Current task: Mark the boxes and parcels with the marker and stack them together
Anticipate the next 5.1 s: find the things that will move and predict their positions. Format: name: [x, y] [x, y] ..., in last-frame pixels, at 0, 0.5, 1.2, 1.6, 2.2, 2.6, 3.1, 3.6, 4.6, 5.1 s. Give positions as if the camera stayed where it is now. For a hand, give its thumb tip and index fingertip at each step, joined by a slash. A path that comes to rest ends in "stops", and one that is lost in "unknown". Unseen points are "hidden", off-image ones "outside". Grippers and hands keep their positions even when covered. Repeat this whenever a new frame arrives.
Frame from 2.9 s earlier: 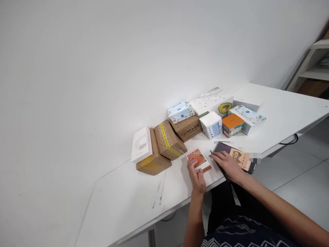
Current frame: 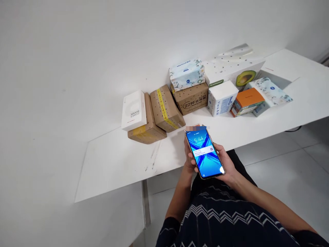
red-orange and white small box: hidden [198, 139] [197, 142] [258, 139] [267, 83] stops
smartphone with banknote-pattern case: [204, 153] [233, 149] [241, 134] [248, 139] stops
flat white power bank box: [134, 110] [134, 110] [134, 110] [134, 110] [134, 110] [131, 109] [166, 148] [195, 147] [185, 143] [187, 147]
right hand: [209, 144]/[193, 145] [237, 140]/[221, 137] [221, 141]/[219, 130] [273, 140]/[258, 131] [276, 83]/[273, 87] [303, 106]/[297, 97] [213, 145]/[210, 142] [223, 152]/[217, 144] [221, 152]/[213, 152] [221, 137]/[213, 133]

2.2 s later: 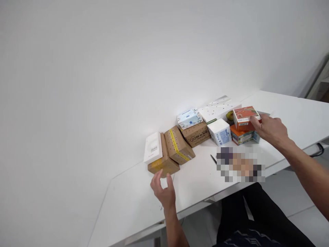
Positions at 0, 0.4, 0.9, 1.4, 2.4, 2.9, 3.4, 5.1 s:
flat white power bank box: [153, 148] [154, 146] [179, 173] [207, 175] [196, 171] [198, 175] [203, 177] [204, 182]
left hand: [167, 174]/[162, 170] [162, 151]/[150, 150] [181, 191]/[171, 181] [217, 194]/[204, 181] [197, 190]/[191, 183] [183, 186]/[186, 181] [181, 185]/[179, 174] [210, 186]/[189, 169]
right hand: [253, 117]/[256, 118] [276, 131]/[273, 125] [224, 173]/[220, 170] [233, 179]/[227, 172] [233, 180]/[226, 181] [227, 163]/[220, 160] [223, 190]/[217, 182] [221, 200]/[214, 185]

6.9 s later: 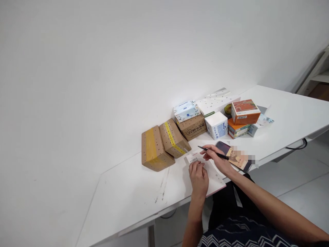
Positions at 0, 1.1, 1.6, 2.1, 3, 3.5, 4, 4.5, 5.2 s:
smartphone with banknote-pattern case: [234, 156] [234, 156] [234, 156] [229, 152] [218, 181] [210, 177] [214, 173] [232, 152] [233, 154]
black marker pen: [214, 152] [207, 155] [219, 164] [217, 162] stops
flat white power bank box: [206, 173] [206, 173] [205, 172] [205, 173] hidden hidden [195, 164] [205, 172] [202, 171]
right hand: [207, 150]/[205, 149] [200, 154]/[201, 157] [216, 159]/[209, 155] [226, 158]/[226, 147] [218, 168]/[209, 176] [212, 164]/[200, 171] [215, 161]/[202, 167] [228, 155]/[229, 147] [211, 178]/[215, 180]

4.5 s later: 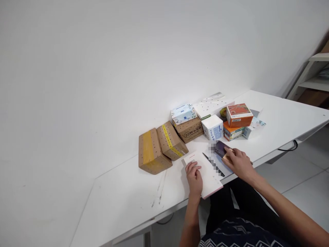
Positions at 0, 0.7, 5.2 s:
flat white power bank box: [203, 174] [199, 173] [207, 105]
cardboard parcel with wide yellow tape and shipping label: [153, 152] [153, 152] [197, 174]
left hand: [195, 170]/[202, 168] [195, 178]/[192, 176] [168, 164]/[178, 163]
right hand: [224, 157]/[225, 149] [208, 180]/[212, 182] [226, 166]/[220, 156]

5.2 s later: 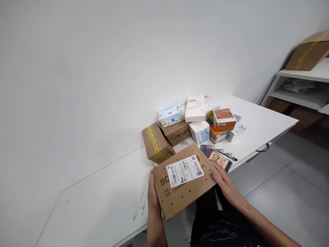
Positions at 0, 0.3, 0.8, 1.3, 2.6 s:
cardboard parcel with wide yellow tape and shipping label: [185, 180] [185, 176] [180, 179] [180, 178] [178, 170]
left hand: [154, 172]/[165, 170] [146, 181]/[150, 172] [153, 191]/[150, 181] [157, 199]/[142, 187] [178, 181]/[173, 168]
right hand: [214, 171]/[208, 160] [216, 169]/[210, 159] [209, 176]/[203, 166] [212, 178]/[205, 164] [183, 190]/[183, 166]

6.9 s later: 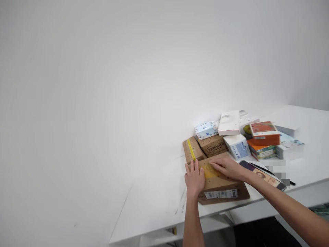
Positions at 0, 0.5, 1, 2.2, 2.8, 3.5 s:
black marker pen: [273, 174] [273, 174] [273, 174] [267, 183] [249, 174] [287, 157]
cardboard parcel with wide yellow tape and shipping label: [221, 179] [211, 177] [211, 177] [216, 179] [221, 188] [219, 182]

